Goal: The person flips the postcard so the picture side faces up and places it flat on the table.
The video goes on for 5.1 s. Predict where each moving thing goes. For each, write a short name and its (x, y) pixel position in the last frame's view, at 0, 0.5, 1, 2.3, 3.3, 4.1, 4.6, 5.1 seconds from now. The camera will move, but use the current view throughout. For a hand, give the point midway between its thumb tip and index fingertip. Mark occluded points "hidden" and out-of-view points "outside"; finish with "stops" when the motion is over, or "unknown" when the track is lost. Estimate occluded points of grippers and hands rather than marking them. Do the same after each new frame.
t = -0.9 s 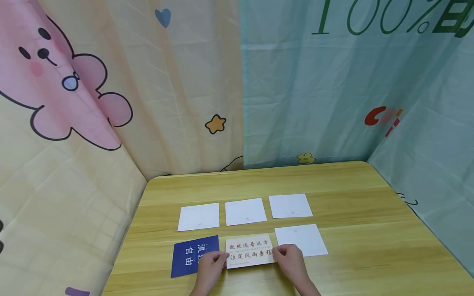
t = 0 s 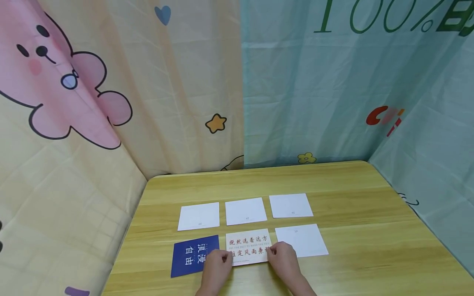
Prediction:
left hand: (231, 258) (232, 262) (232, 261) (232, 261) (231, 262) (249, 245) (259, 237) (267, 235)
right hand: (267, 256) (266, 255) (266, 257) (266, 257) (265, 258) (279, 251) (299, 238) (312, 232)

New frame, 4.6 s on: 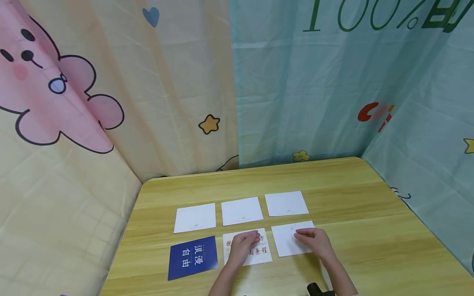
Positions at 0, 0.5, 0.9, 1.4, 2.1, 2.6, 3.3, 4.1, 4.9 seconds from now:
left hand: (255, 236) (264, 234) (268, 239) (269, 238) (272, 242) (274, 241) (275, 240) (274, 241) (273, 237)
right hand: (295, 236) (308, 229) (320, 227) (324, 229) (321, 229) (319, 229) (317, 229) (317, 230) (317, 233)

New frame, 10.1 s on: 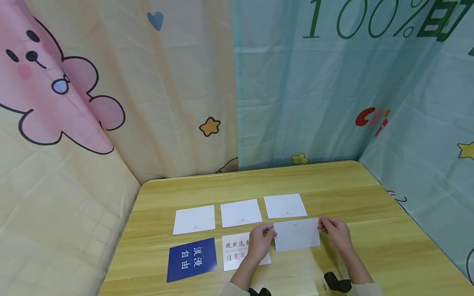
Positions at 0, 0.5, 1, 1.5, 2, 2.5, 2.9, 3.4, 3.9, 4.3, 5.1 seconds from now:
postcard with blue front and white back: (296, 234) (297, 238) (298, 238) (298, 239) (299, 241) (299, 245) (300, 246) (298, 245) (297, 242) stops
left hand: (273, 231) (274, 236) (274, 236) (274, 236) (276, 241) (277, 246) (277, 249) (277, 251) (277, 249) (278, 250) (274, 252)
right hand: (320, 221) (321, 226) (322, 229) (322, 229) (322, 233) (323, 238) (323, 243) (322, 244) (319, 245) stops

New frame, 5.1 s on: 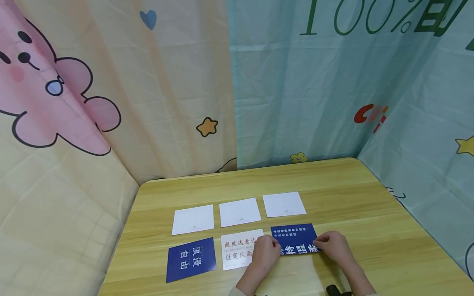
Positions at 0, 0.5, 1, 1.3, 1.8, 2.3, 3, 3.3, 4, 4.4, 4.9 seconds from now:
left hand: (273, 251) (274, 251) (274, 251) (274, 251) (274, 251) (274, 251) (269, 240) (251, 236) (202, 229) (189, 225) (170, 228)
right hand: (315, 245) (315, 246) (315, 246) (315, 247) (315, 247) (315, 247) (306, 239) (286, 232) (242, 223) (231, 221) (226, 220)

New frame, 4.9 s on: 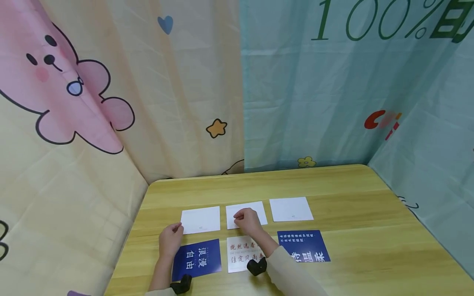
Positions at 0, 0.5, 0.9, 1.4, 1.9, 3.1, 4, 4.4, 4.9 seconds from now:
right hand: (232, 221) (223, 219) (222, 221) (225, 226) (225, 224) (218, 221) (220, 225) (220, 220) (217, 221)

